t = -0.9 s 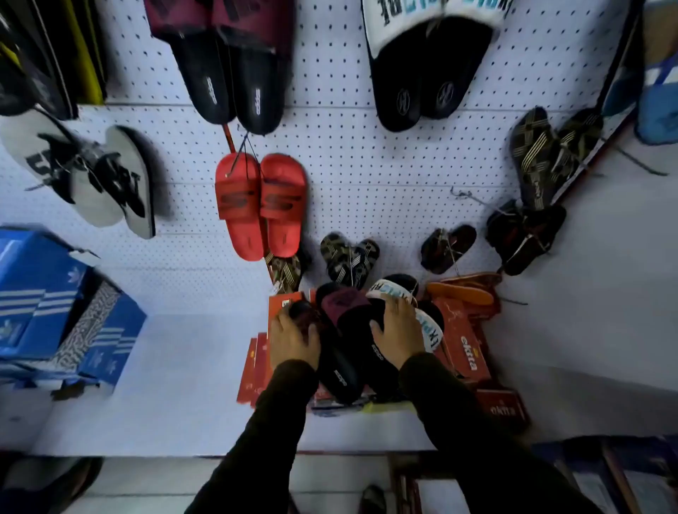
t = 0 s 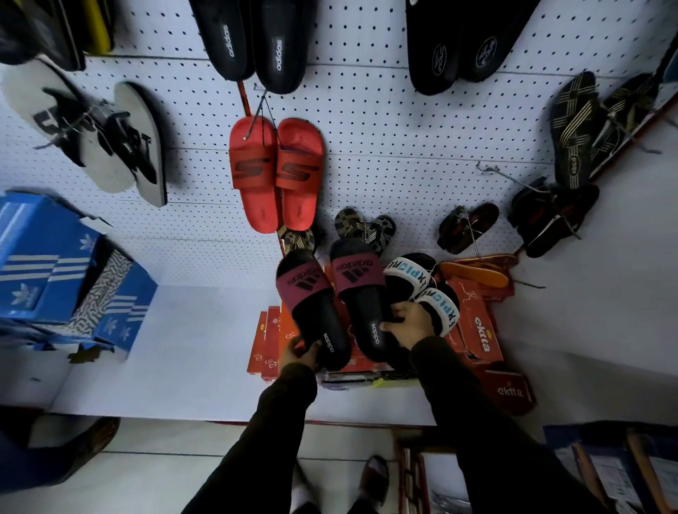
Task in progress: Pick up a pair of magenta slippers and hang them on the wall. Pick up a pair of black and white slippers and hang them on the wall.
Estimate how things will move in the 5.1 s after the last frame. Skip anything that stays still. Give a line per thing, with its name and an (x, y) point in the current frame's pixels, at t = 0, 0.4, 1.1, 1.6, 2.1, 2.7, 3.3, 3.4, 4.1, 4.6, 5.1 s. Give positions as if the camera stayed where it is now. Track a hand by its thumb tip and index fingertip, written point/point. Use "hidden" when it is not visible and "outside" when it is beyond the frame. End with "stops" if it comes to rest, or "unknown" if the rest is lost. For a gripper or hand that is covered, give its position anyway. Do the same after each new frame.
pair of magenta and black Adidas slippers: (337, 302) (307, 223) outside outside outside stops
pair of black and white Explore slippers: (422, 299) (422, 299) (422, 299) (422, 299) (422, 299) (413, 308) (418, 311) (422, 310) (473, 184) outside outside
left hand: (320, 344)/(308, 340) (279, 276)/(262, 261) (131, 12)/outside (180, 79)/(165, 60) (264, 199)/(258, 192) (367, 311)/(357, 300) (385, 323)/(370, 318) (386, 326)/(371, 321) (406, 250)/(391, 236) (456, 87)/(433, 67) (455, 76)/(433, 70)
right hand: (380, 328)/(391, 312) (359, 270)/(373, 248) (297, 8)/outside (281, 71)/(304, 48) (327, 186)/(334, 178) (415, 349)/(435, 349) (421, 354)/(426, 350) (425, 356)/(429, 348) (483, 254)/(499, 228) (594, 86)/(621, 45) (550, 82)/(560, 55)

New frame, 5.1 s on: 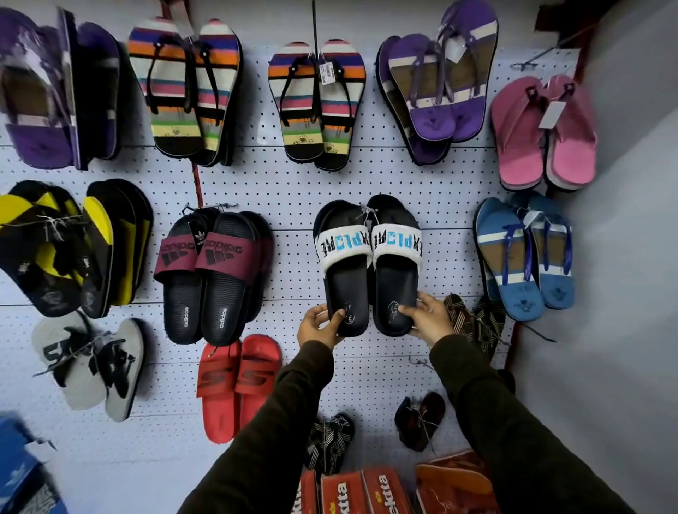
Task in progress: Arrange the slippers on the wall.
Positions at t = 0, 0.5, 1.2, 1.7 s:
pair of black and white Explore slippers: (370, 265) (367, 253) (357, 255) (345, 253)
left hand: (343, 312)/(331, 308) (362, 281)/(352, 252) (313, 276)/(309, 243) (182, 287)/(174, 261)
right hand: (401, 311)/(407, 295) (385, 272)/(393, 243) (348, 269)/(351, 243) (209, 286)/(217, 253)

